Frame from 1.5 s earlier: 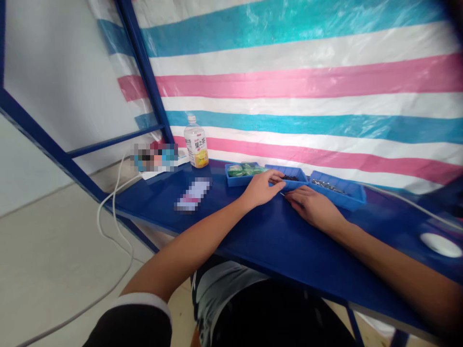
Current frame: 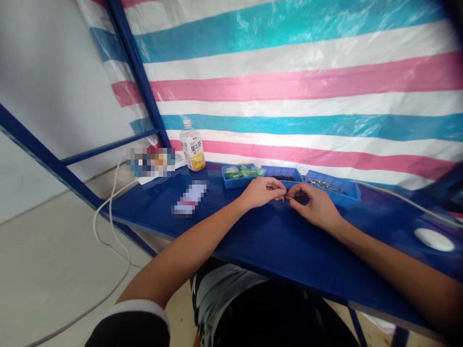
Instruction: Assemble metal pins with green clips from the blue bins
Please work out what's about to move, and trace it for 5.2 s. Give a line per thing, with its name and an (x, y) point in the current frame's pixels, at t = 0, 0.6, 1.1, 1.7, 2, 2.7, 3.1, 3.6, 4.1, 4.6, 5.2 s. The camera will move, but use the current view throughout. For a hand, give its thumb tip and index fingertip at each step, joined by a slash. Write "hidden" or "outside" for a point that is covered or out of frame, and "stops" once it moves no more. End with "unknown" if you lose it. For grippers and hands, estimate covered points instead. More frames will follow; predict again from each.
left hand: (286, 193)/(285, 192) (288, 194)/(289, 189) (282, 196)/(280, 190) (287, 192)/(284, 187) (282, 179)/(279, 175) (282, 182)/(280, 178) (283, 186)/(283, 184) (283, 192)/(286, 190) (286, 190)/(288, 185) (284, 191)/(290, 184) (284, 192)/(281, 176)
right hand: (290, 199)/(290, 197) (288, 194)/(290, 194) (288, 195)/(288, 189) (287, 197)/(285, 200) (294, 178)/(293, 187) (292, 199)/(286, 199) (292, 194)/(290, 191) (288, 195)/(288, 195) (291, 195)/(291, 185) (285, 198)/(286, 194) (287, 199)/(284, 199)

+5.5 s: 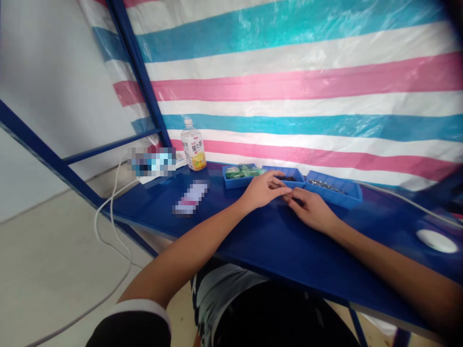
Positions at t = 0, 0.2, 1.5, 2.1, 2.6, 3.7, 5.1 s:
left hand: (290, 190)/(286, 177) (284, 179)/(285, 179) (285, 181)/(286, 180) (284, 181)/(286, 180) (284, 181)/(285, 180) (285, 195)/(285, 185) (288, 196)/(283, 190)
right hand: (286, 199)/(286, 206) (296, 185)/(293, 191) (291, 201)/(282, 201) (291, 201)/(288, 204) (291, 202)/(288, 206) (291, 197)/(288, 193) (289, 198)/(290, 196)

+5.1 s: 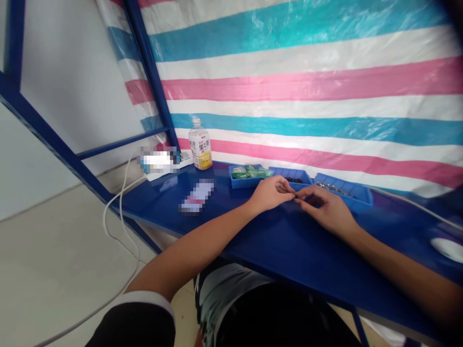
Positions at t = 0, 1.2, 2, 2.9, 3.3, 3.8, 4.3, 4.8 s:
left hand: (295, 197)/(290, 191) (291, 188)/(289, 179) (293, 188)/(291, 181) (294, 195)/(293, 195) (298, 192)/(293, 192) (293, 189)/(293, 182) (287, 191)/(291, 189) (290, 201)/(291, 194)
right hand: (296, 200)/(297, 197) (320, 183)/(315, 187) (305, 205)/(293, 203) (299, 196)/(299, 191) (296, 201)/(292, 202) (307, 187)/(300, 191) (323, 180)/(317, 186) (335, 180)/(340, 174)

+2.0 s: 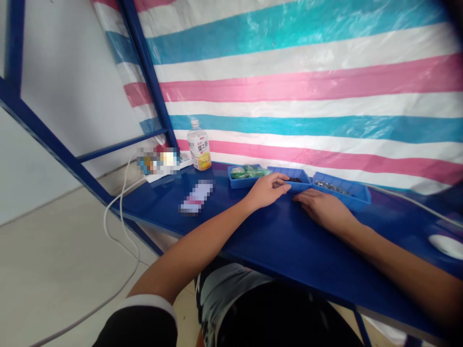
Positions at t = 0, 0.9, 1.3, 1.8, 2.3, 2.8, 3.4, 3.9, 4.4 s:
left hand: (291, 187)/(289, 181) (293, 195)/(291, 194) (296, 191)/(292, 192) (291, 189)/(291, 182) (286, 191)/(290, 188) (288, 200)/(290, 194) (291, 202)/(293, 196) (296, 202)/(300, 201) (301, 200)/(304, 189)
right hand: (303, 204)/(292, 202) (297, 195)/(297, 190) (295, 201)/(291, 201) (305, 186)/(298, 191) (321, 179)/(316, 185) (332, 179)/(338, 173) (314, 215)/(304, 217) (309, 202)/(309, 196) (311, 203)/(311, 198)

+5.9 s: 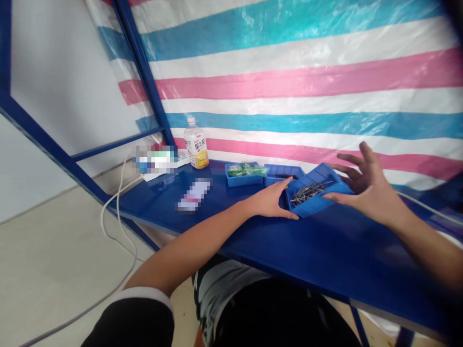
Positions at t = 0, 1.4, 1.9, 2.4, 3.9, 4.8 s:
blue plastic bin: (318, 191) (302, 187) (303, 188) (319, 187) (336, 187) (336, 189)
bunch of silver metal pins: (308, 194) (287, 203) (287, 202) (293, 203) (297, 207) (275, 198)
left hand: (300, 222)/(295, 177) (302, 226)/(303, 187) unknown
right hand: (326, 199)/(364, 143) (296, 197)/(308, 162) (298, 196)/(308, 164) (310, 189)/(321, 161) (342, 193)/(356, 172) (290, 183)/(286, 157)

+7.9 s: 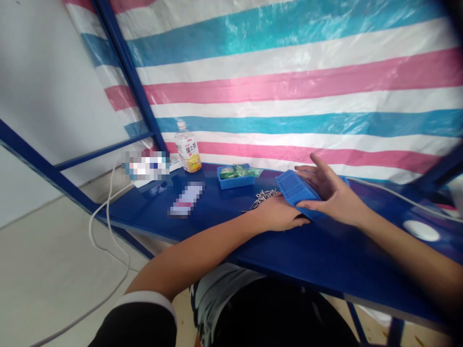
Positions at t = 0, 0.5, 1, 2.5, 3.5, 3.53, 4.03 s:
blue plastic bin: (299, 193) (331, 175) hidden (275, 175) (277, 179) stops
bunch of silver metal pins: (265, 197) (265, 197) (283, 215) (275, 206) stops
left hand: (307, 221)/(309, 213) (309, 221)/(309, 208) (297, 200)/(298, 192) (258, 178)/(260, 175) (255, 168)/(250, 168) (252, 168)/(247, 166) (236, 190)/(231, 160)
right hand: (302, 203)/(315, 152) (331, 186)/(362, 128) unknown

